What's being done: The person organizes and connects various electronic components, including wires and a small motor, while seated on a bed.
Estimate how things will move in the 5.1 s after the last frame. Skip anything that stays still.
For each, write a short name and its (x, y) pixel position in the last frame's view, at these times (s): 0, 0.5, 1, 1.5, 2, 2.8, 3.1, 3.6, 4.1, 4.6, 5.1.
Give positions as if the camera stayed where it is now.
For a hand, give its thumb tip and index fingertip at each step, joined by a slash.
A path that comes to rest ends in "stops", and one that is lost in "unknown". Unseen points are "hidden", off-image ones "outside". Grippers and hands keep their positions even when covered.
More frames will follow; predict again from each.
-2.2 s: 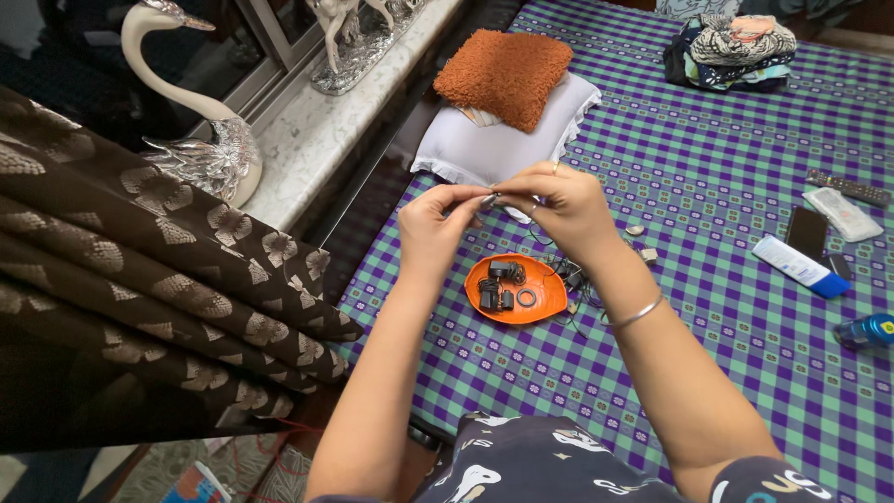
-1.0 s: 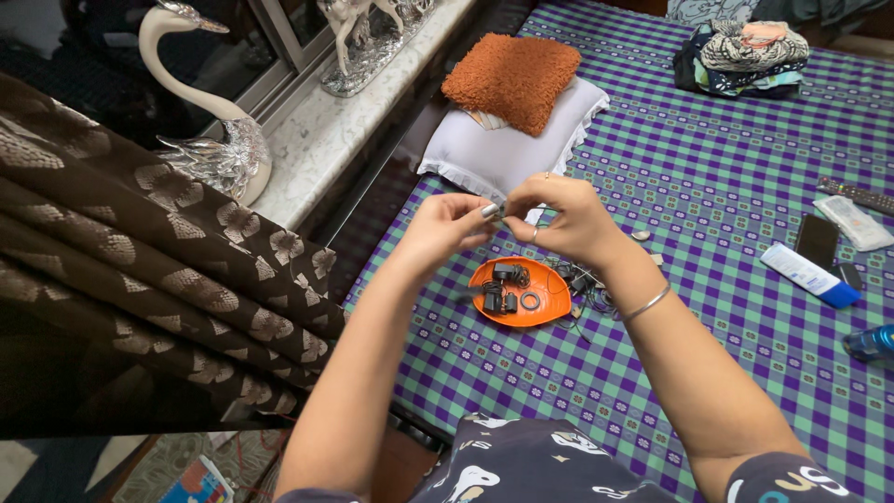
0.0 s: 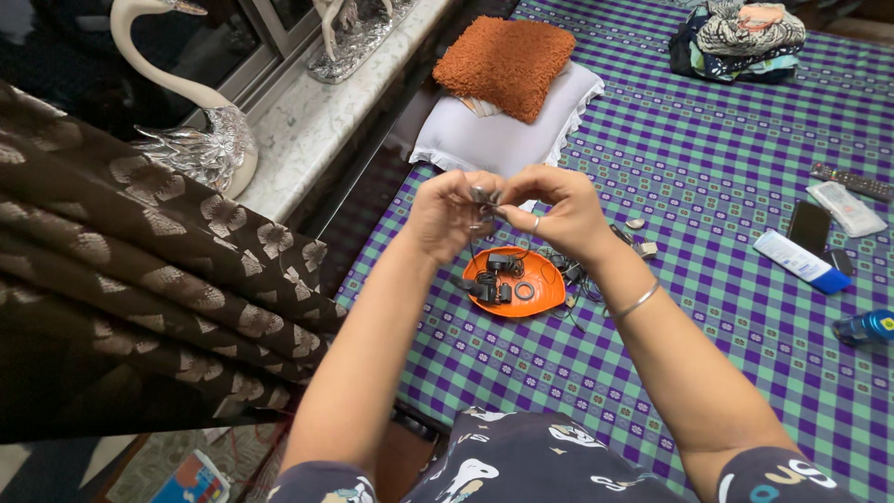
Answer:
black charger with cable: (476, 277) (488, 255) (472, 224) (507, 190) (489, 250) (485, 212) (549, 214) (627, 199) (621, 185) (693, 191) (697, 141)
left hand: (471, 190)/(486, 194) (461, 151)/(451, 144) (364, 118)/(373, 148) (361, 160)/(353, 173) (348, 176)/(329, 204) (279, 211)/(288, 244) (265, 212)/(288, 255) (265, 196)/(260, 216) (310, 216)/(302, 249) (341, 285)/(332, 303) (358, 262)/(363, 269)
right hand: (506, 215)/(507, 202) (502, 192)/(507, 177) (515, 177)/(523, 162) (540, 174)/(548, 164) (582, 161)/(588, 153) (668, 116)/(672, 113) (715, 93)/(721, 89) (863, 60)/(866, 61) outside outside outside

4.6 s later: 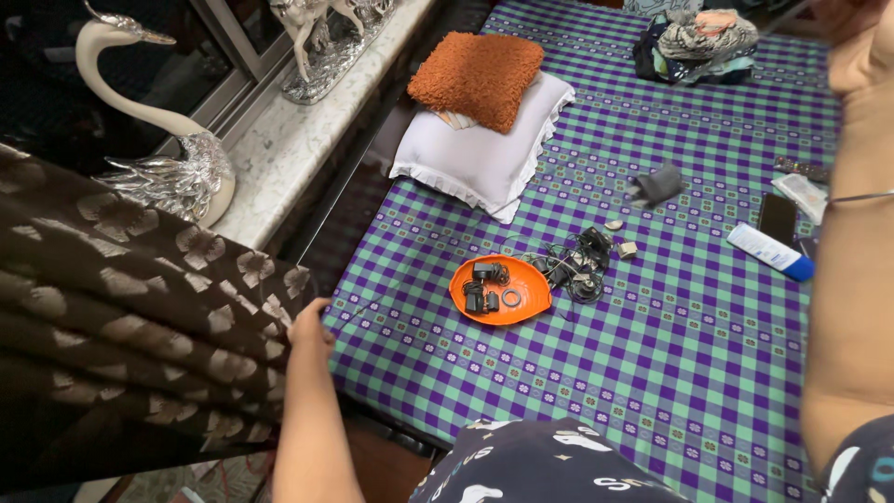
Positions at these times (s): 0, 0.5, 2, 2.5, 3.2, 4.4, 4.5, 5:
black charger with cable: (658, 184) (657, 136) (496, 203) (490, 210) (482, 214) (449, 189) (449, 191) (478, 205)
left hand: (324, 300)/(315, 318) (340, 275)/(345, 282) (488, 208)/(479, 187) (487, 199)/(482, 198) (472, 205)/(464, 197) (431, 182)/(423, 182) (439, 187)/(422, 183) (463, 201)/(454, 198)
right hand: outside outside (504, 180)/(496, 179) (494, 195)/(490, 191) (496, 179)/(496, 177) (484, 238)/(474, 233) (482, 242)/(479, 234) (498, 230)/(491, 221)

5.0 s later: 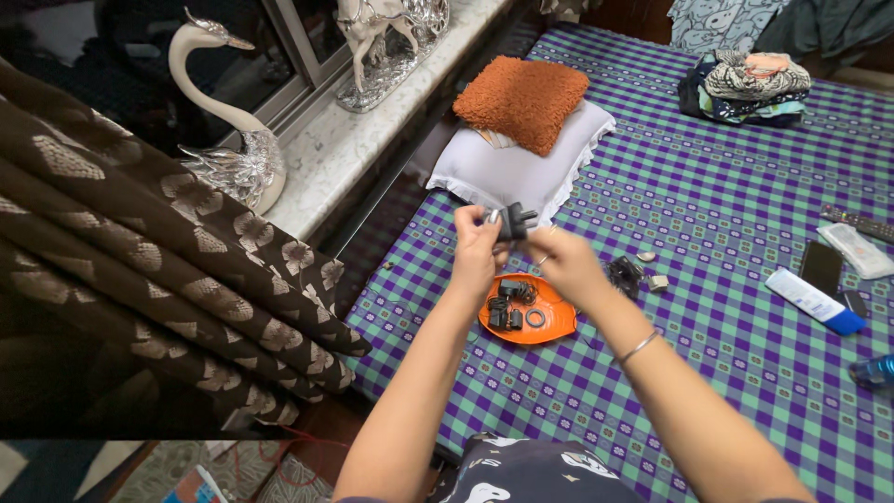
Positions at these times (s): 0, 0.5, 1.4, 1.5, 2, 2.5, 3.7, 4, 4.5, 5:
black charger with cable: (510, 222) (523, 244) (496, 221) (497, 222) (518, 239) (524, 249) (501, 236) (517, 252) (491, 227) (501, 238)
left hand: (496, 217)/(487, 213) (513, 238)/(506, 233) (484, 213)/(476, 209) (485, 216)/(470, 208) (503, 233)/(500, 229) (524, 246)/(517, 234) (489, 230)/(476, 220) (513, 243)/(501, 231) (475, 219)/(463, 217) (522, 236)/(520, 228)
right hand: (528, 249)/(522, 240) (535, 219)/(533, 217) (522, 260)/(518, 256) (510, 269)/(507, 265) (531, 243)/(525, 243) (535, 222)/(531, 222) (508, 269)/(512, 268) (530, 250)/(528, 248) (534, 254)/(525, 250) (545, 234)/(538, 226)

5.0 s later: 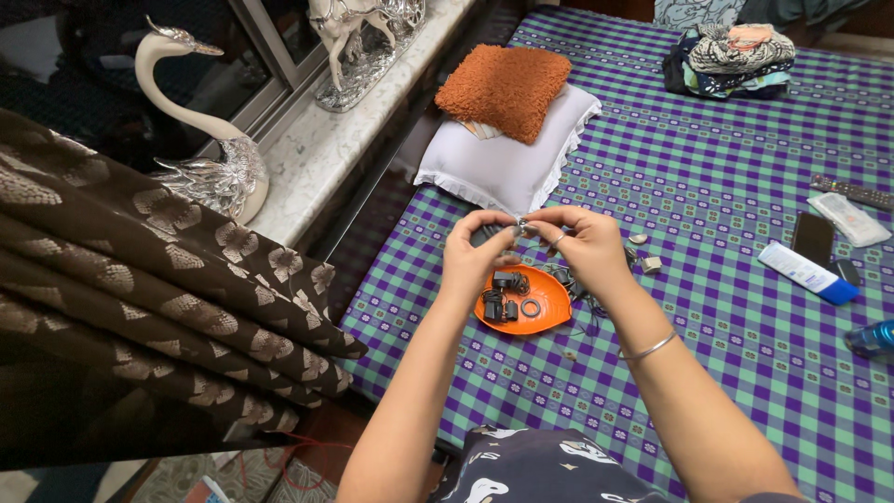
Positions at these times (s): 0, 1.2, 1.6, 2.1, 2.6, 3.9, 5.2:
black charger with cable: (492, 233) (484, 251) (483, 256) (472, 260) (480, 260) (486, 260) (435, 276)
left hand: (512, 230)/(511, 222) (491, 221)/(495, 219) (494, 233)/(491, 227) (490, 243)/(492, 243) (499, 240)/(502, 231) (506, 241)/(505, 238) (445, 284)/(446, 272)
right hand: (536, 227)/(529, 219) (516, 220)/(514, 214) (512, 233)/(512, 222) (512, 250)/(508, 239) (522, 236)/(526, 229) (525, 242)/(523, 232) (504, 233)/(499, 227)

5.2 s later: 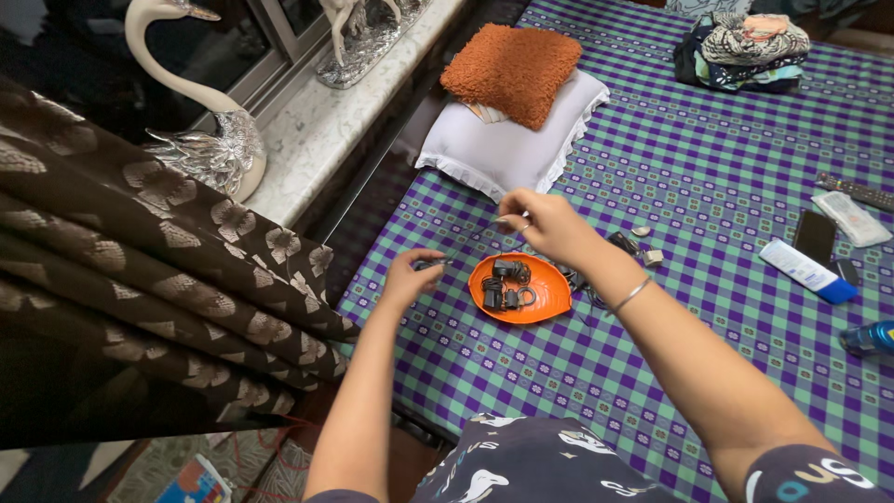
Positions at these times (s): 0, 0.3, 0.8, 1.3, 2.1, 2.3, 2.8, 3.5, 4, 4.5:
black charger with cable: (433, 261) (468, 229) (472, 213) (481, 205) (494, 211) (493, 211) (492, 219) (503, 223) (494, 213) (499, 216)
left hand: (442, 269)/(442, 257) (454, 250)/(453, 219) (461, 214)/(463, 204) (467, 204)/(472, 193) (478, 205)/(481, 196) (478, 207)/(483, 200) (484, 212)/(485, 210) (487, 219)/(488, 215) (485, 203)/(484, 204) (484, 204)/(483, 199)
right hand: (506, 220)/(501, 213) (478, 227)/(476, 218) (495, 218)/(486, 209) (501, 207)/(500, 198) (505, 204)/(504, 197) (504, 208)/(504, 201) (502, 222)/(502, 211) (512, 220)/(505, 212) (500, 210)/(503, 202) (501, 208)/(495, 199)

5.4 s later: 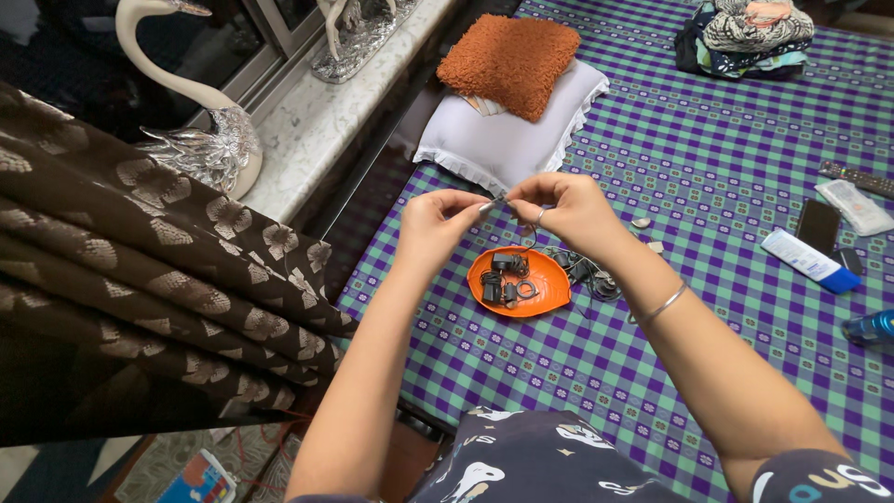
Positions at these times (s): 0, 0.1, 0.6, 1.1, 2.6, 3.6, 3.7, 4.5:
left hand: (484, 211)/(486, 203) (483, 205)/(484, 202) (489, 201)/(488, 197) (491, 205)/(489, 199) (491, 219)/(486, 217) (494, 207)/(495, 214) (494, 208)/(496, 216) (503, 205)/(495, 203)
right hand: (514, 206)/(509, 202) (516, 211)/(511, 207) (522, 199)/(523, 193) (513, 201)/(513, 193) (512, 225)/(505, 216) (516, 213)/(516, 203) (516, 211)/(517, 200) (519, 191)/(532, 187)

